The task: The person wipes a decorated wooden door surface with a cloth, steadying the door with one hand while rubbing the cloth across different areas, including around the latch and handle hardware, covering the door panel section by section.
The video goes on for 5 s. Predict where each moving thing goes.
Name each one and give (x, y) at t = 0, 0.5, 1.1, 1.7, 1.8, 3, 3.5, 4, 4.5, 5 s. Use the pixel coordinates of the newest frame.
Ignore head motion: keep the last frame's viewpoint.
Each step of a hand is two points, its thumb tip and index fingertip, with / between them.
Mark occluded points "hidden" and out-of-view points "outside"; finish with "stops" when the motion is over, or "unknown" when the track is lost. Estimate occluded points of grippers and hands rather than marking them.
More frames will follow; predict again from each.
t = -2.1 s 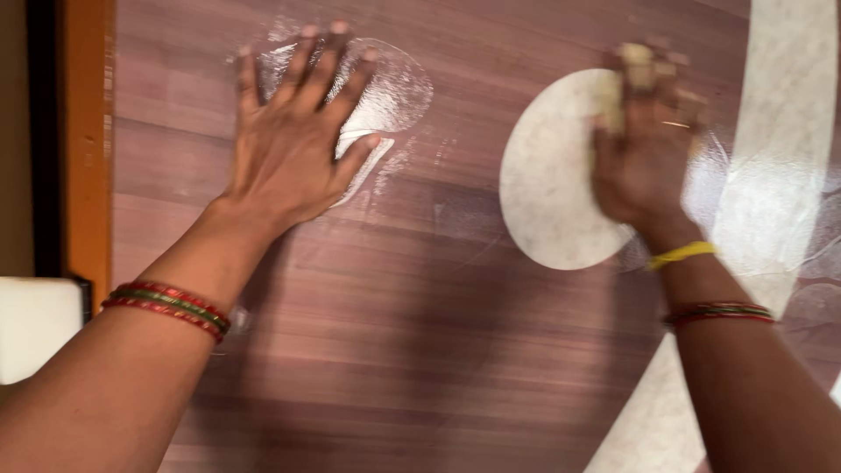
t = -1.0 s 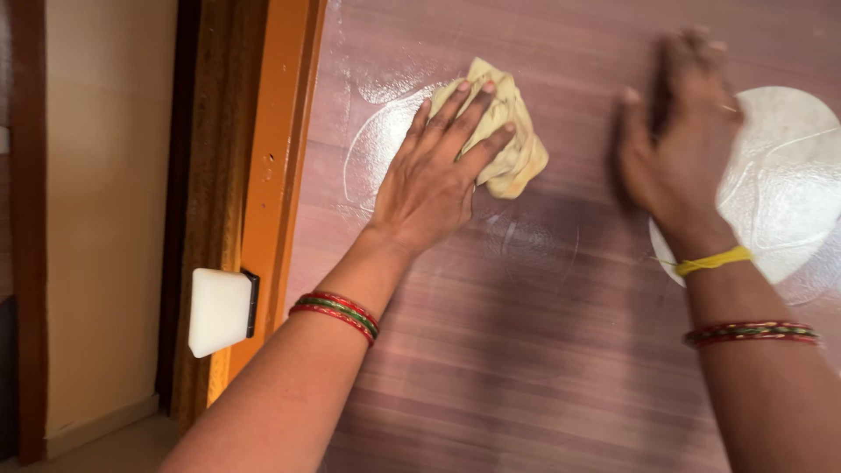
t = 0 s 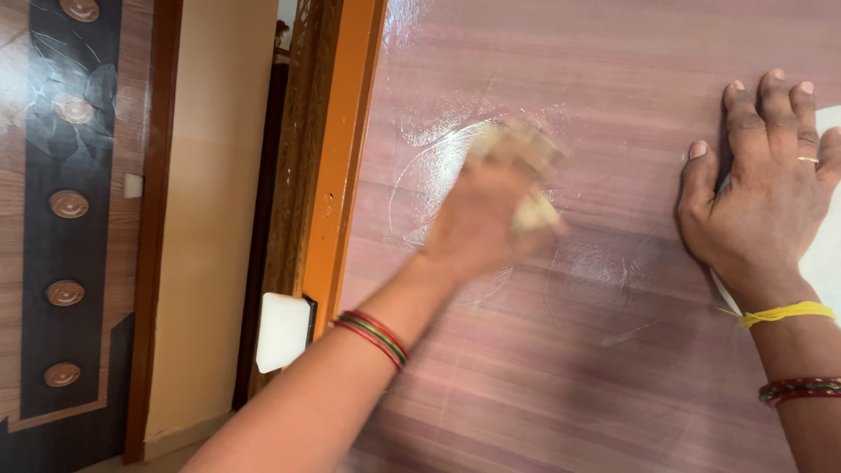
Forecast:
pale yellow cloth: (513, 177) (416, 101) (498, 182) (480, 197) (482, 196) (787, 427) (658, 142) outside outside outside
left hand: (555, 231)/(559, 161) (454, 116)/(422, 60) (555, 203)/(523, 151) (509, 235)/(539, 173) (510, 228)/(543, 164) outside (731, 158)/(718, 146) outside outside outside
right hand: (703, 148)/(739, 87) (715, 158)/(746, 106) (724, 169)/(746, 109) (718, 153)/(752, 98) (680, 177)/(724, 111) outside outside outside outside outside

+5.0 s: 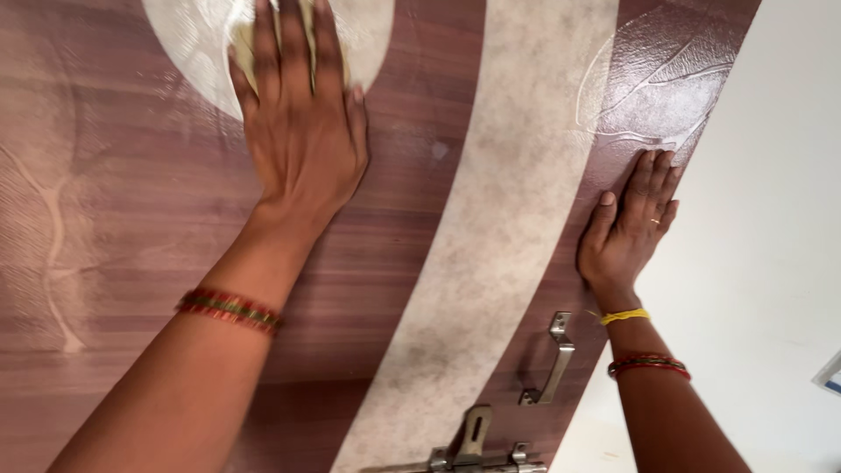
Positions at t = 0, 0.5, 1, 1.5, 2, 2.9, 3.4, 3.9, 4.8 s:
pale yellow cloth: (286, 53) (564, 50) (625, 187) (591, 288) (563, 256) (525, 332) (528, 358) (555, 256) (567, 332)
left hand: (354, 93)/(321, 15) (587, 102)/(613, 32) (636, 222)/(670, 183) (601, 327)/(628, 293) (568, 284)/(594, 255) (527, 354)/(552, 329) (518, 375)/(544, 363) (540, 275)/(580, 247) (543, 366)/(542, 283)
right hand: (609, 191)/(652, 151) (638, 206)/(699, 164) (695, 222)/(734, 187) (604, 348)/(624, 310) (542, 399)/(577, 348) (572, 390)/(577, 350) (579, 390)/(577, 350) (586, 388)/(612, 348) (549, 354)/(564, 317)

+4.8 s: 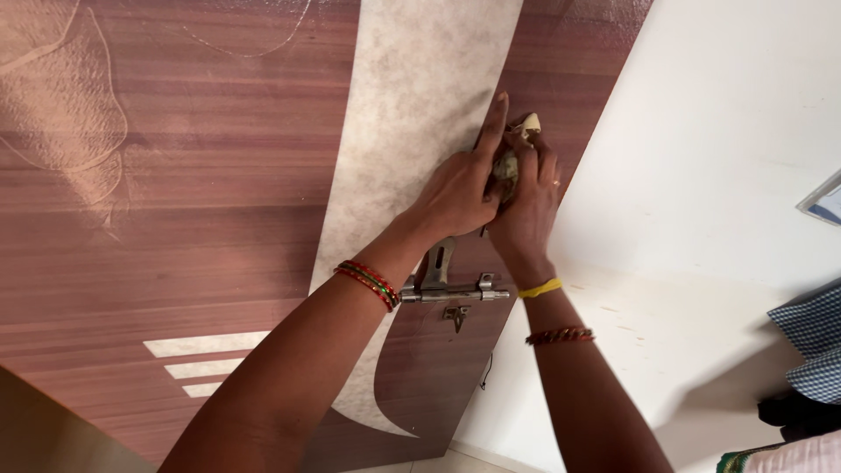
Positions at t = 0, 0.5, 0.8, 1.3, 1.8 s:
pale yellow cloth: (516, 151) (508, 181) (495, 234) (547, 193) (530, 222)
left hand: (493, 189)/(489, 94) (463, 210)/(470, 158) (464, 226)/(466, 172) (467, 225)/(466, 174) (471, 223)/(468, 178)
right hand: (497, 176)/(514, 134) (509, 200)/(503, 166) (492, 254)/(481, 230) (557, 200)/(549, 175) (497, 242)/(530, 211)

